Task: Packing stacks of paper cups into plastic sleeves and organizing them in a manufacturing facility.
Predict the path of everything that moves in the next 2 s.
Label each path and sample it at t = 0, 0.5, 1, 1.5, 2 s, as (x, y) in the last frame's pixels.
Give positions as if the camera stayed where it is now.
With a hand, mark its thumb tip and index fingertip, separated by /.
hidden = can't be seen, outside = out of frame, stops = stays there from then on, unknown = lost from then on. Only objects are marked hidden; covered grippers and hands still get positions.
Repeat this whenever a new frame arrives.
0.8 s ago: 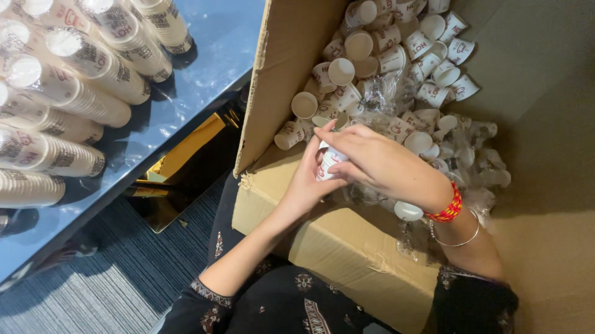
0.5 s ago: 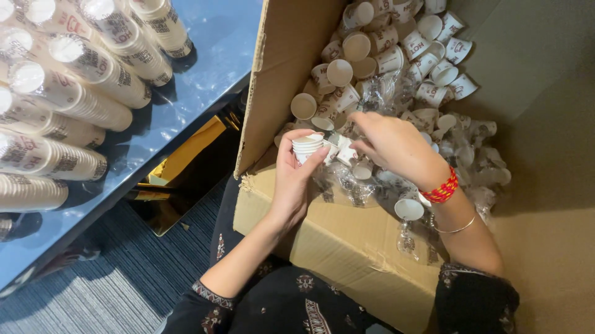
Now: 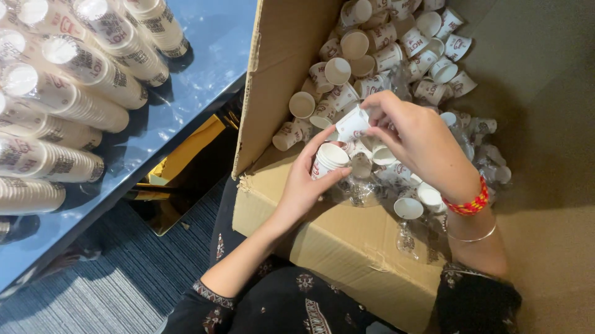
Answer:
stack of white paper cups: (329, 161) (297, 145) (317, 152) stops
white printed paper cup: hidden (346, 141) (346, 104) hidden hidden
left hand: (347, 172)/(335, 128) (317, 146)/(302, 129) (336, 161)/(320, 126) (339, 165)/(321, 130) (338, 165)/(321, 135)
right hand: (365, 133)/(366, 108) (347, 151)/(336, 133) (356, 117)/(353, 103) (350, 132)/(346, 123) (343, 142)/(344, 133)

